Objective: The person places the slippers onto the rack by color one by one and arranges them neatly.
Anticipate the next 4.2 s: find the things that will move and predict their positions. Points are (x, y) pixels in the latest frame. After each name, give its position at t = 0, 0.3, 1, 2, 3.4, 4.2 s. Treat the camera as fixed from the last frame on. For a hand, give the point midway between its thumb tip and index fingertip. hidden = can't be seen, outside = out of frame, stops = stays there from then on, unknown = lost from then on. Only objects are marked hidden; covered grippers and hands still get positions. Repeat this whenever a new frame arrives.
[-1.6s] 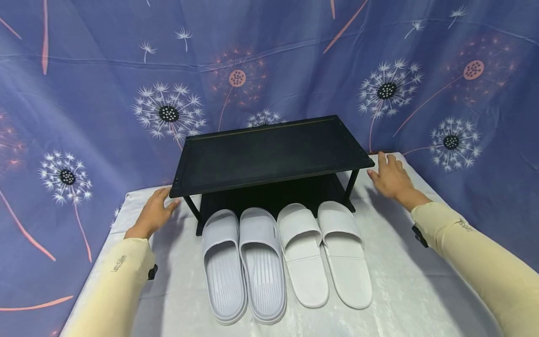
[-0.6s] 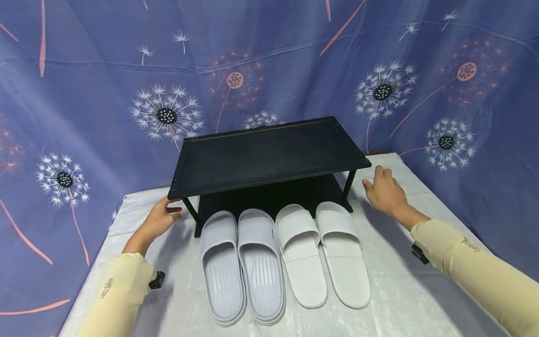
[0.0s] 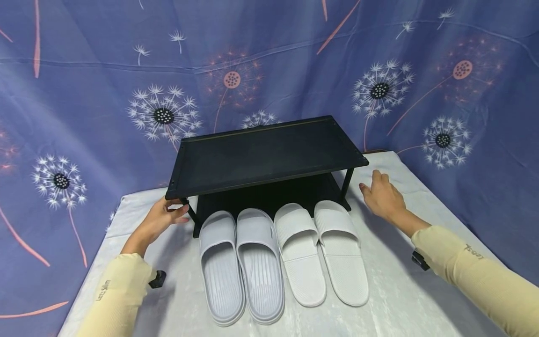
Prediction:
right hand: (376, 180) (378, 184) (381, 184) (364, 217) (358, 263) (353, 272)

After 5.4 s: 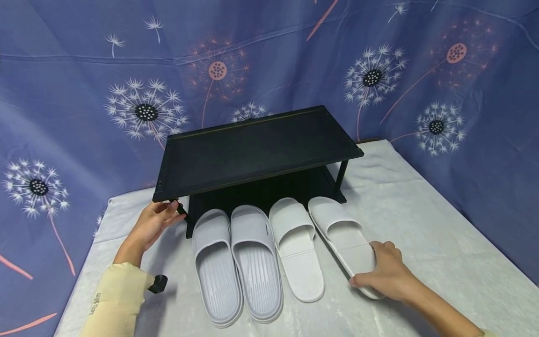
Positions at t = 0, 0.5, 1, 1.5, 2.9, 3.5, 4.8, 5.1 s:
white slipper (right foot): (345, 245) (347, 241) (341, 238) (338, 229) (326, 163) (312, 141) (303, 135) (306, 137)
right hand: (367, 265) (368, 262) (364, 262) (364, 254) (348, 189) (334, 165) (324, 152) (325, 153)

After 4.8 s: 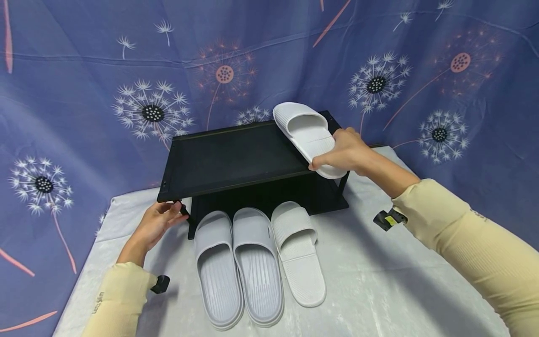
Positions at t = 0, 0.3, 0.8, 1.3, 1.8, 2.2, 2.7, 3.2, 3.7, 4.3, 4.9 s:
right hand: (329, 156) (330, 157) (328, 159) (327, 164) (327, 158) (331, 155) (343, 160) (350, 179) (345, 203) (336, 234) (326, 256)

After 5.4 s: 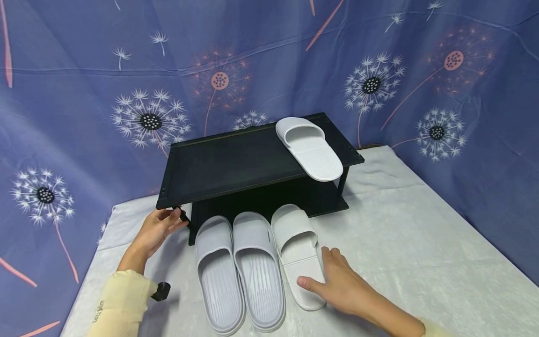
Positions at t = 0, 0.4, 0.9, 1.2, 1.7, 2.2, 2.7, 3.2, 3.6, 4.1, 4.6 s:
right hand: (318, 266) (312, 270) (311, 276) (310, 279) (306, 285) (306, 283) (320, 277) (326, 278) (328, 277) (324, 275) (324, 273)

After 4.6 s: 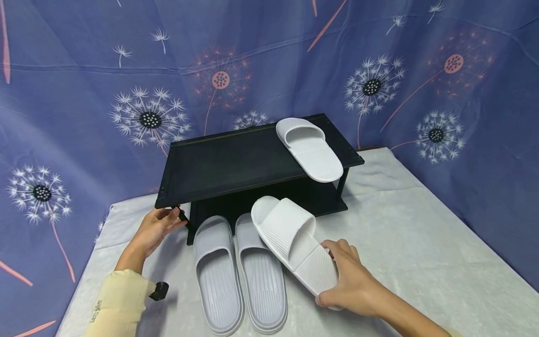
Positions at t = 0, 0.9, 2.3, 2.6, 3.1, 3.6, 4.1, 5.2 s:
white slipper (left foot): (299, 251) (297, 218) (266, 152) (264, 144) (258, 142) (256, 149) (255, 156) (257, 154)
right hand: (324, 274) (321, 246) (291, 176) (285, 166) (277, 160) (273, 167) (271, 175) (264, 175)

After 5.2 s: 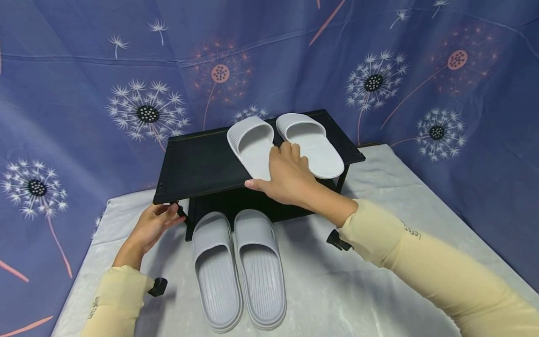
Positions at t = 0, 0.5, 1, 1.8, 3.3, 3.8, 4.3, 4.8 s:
right hand: (265, 172) (276, 185) (282, 196) (282, 239) (269, 300) (266, 302) (271, 291) (282, 280)

